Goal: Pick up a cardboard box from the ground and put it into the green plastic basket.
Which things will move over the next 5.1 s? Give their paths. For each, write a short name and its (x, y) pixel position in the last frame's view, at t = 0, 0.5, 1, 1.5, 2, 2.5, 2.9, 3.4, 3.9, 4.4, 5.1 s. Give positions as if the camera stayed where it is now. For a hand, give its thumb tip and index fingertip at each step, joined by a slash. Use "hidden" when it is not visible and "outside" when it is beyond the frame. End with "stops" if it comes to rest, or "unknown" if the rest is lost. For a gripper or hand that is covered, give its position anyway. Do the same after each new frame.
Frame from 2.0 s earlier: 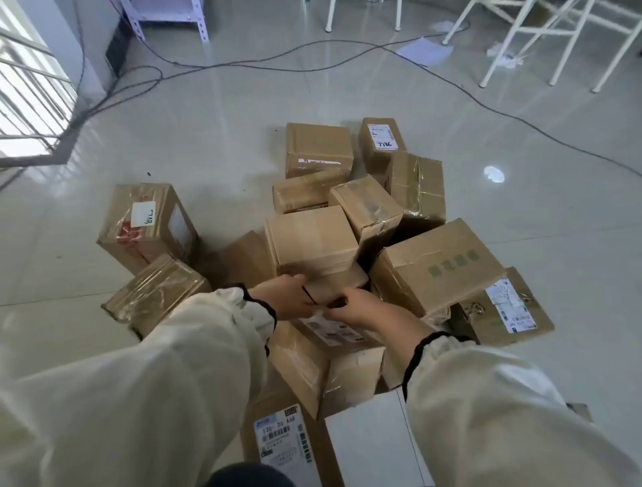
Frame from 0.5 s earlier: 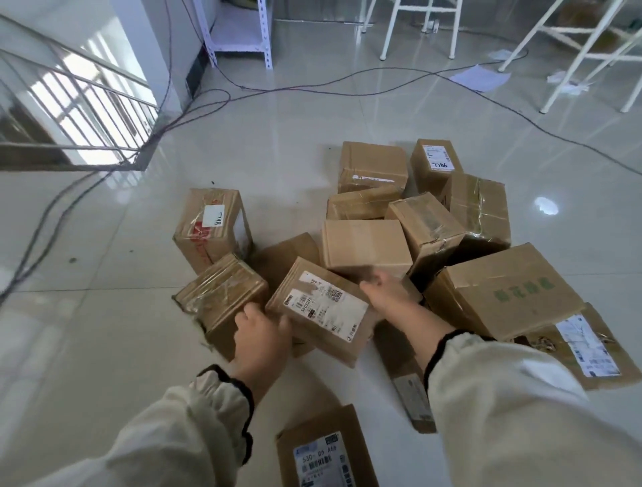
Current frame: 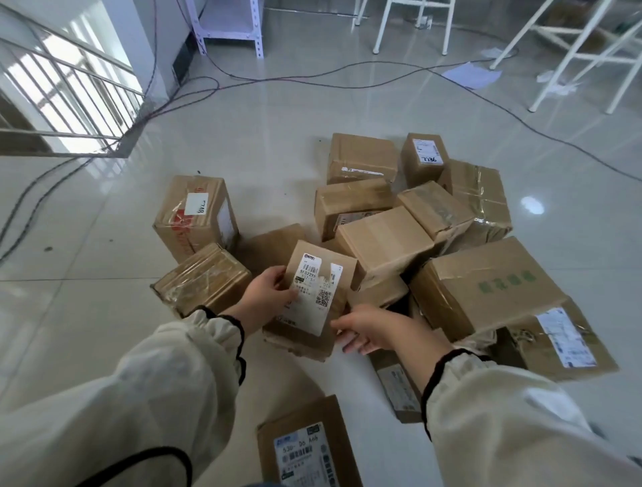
small cardboard box with torn white label: (311, 298) (316, 270) outside hidden hidden hidden hidden hidden hidden hidden hidden
left hand: (298, 293)/(283, 270) (290, 261)/(288, 249) unknown
right hand: (331, 321)/(335, 331) (338, 284)/(343, 272) outside unknown

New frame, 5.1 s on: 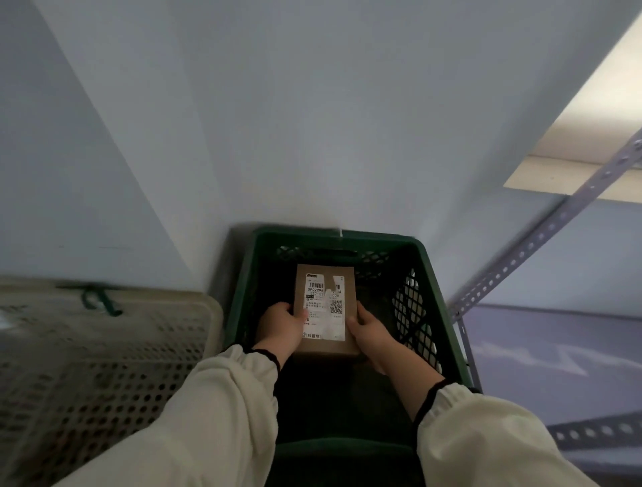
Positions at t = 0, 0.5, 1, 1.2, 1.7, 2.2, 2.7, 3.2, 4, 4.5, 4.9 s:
small cardboard box with torn white label: (326, 310) (299, 302) (299, 303) (299, 304) (286, 301) (285, 298) hidden hidden hidden hidden hidden
left hand: (305, 307)/(299, 308) (303, 341)/(303, 333) (306, 341)/(308, 328) (301, 349)/(307, 338) (287, 361)/(285, 335) (299, 348)/(305, 333) outside unknown
right hand: (345, 313)/(354, 298) (318, 310)/(324, 296) (318, 305)/(341, 294) (316, 319)/(332, 307) (295, 326)/(305, 308) (299, 318)/(304, 288) outside unknown

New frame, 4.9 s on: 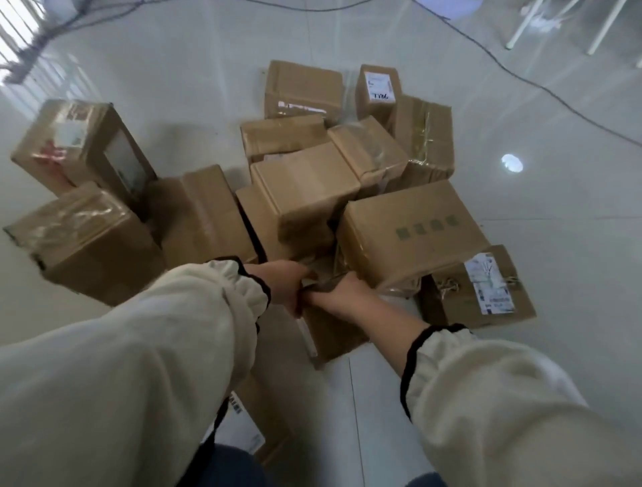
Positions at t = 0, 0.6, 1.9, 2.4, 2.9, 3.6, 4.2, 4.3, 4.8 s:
small cardboard box with large printed label: (333, 326) (369, 352) (349, 363) (322, 322) (324, 321) hidden hidden hidden hidden
left hand: (304, 315)/(314, 282) (333, 323)/(332, 304) (324, 329)/(312, 321) (308, 317)/(303, 317) (305, 319)/(301, 320) unknown
right hand: (294, 293)/(342, 274) (379, 316)/(400, 323) (382, 338)/(376, 344) (335, 327)/(341, 310) (342, 326)/(341, 306) unknown

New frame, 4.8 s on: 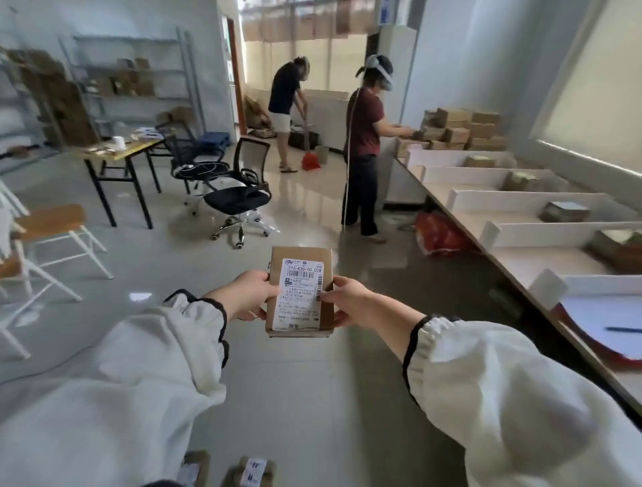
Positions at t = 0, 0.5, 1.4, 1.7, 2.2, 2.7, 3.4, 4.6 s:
small cardboard box with large printed label: (300, 291) (582, 367) hidden hidden hidden hidden hidden outside
left hand: (281, 288)/(284, 288) (549, 344)/(542, 344) outside outside unknown
right hand: (318, 295)/(314, 286) (604, 393)/(593, 364) outside unknown

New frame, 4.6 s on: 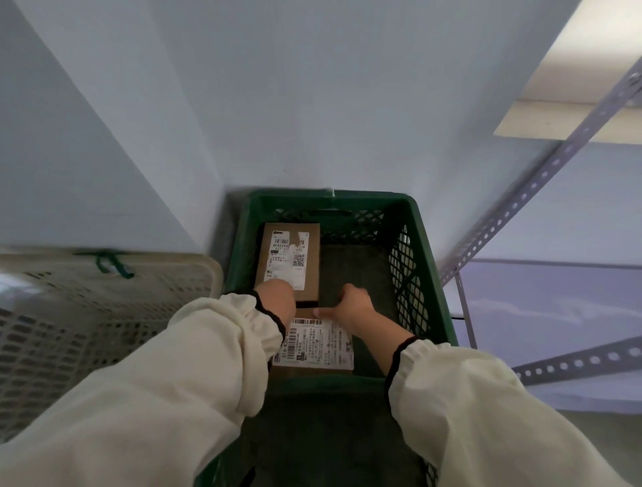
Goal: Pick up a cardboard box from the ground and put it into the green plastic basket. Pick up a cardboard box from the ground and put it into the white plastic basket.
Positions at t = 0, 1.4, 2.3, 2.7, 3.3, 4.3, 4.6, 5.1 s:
small cardboard box with large printed label: (312, 343) (289, 346) stops
left hand: (286, 310)/(281, 301) (252, 231)/(238, 199) unknown
right hand: (312, 310)/(341, 293) (270, 208)/(307, 210) unknown

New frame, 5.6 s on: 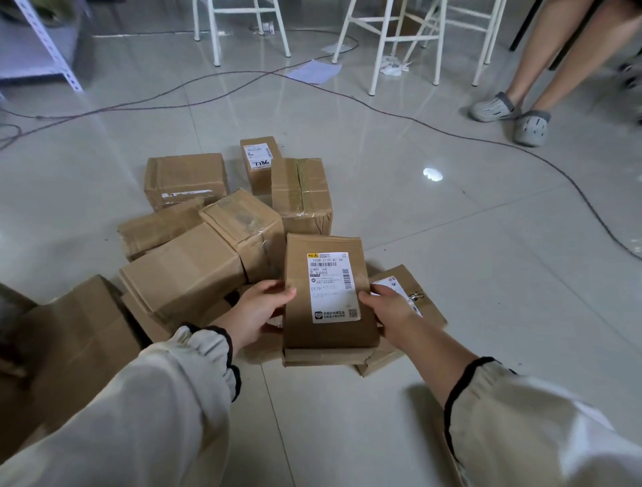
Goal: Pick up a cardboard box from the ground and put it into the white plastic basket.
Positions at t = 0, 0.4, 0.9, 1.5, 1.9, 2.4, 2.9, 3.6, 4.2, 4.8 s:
cardboard box with green characters and yellow-marked label: (328, 298) (327, 299) (333, 226) hidden hidden hidden hidden hidden hidden hidden
left hand: (299, 290)/(290, 284) (296, 291)/(289, 284) (293, 210)/(283, 211) unknown
right hand: (358, 294)/(356, 287) (356, 298)/(355, 290) (377, 226)/(370, 215) unknown

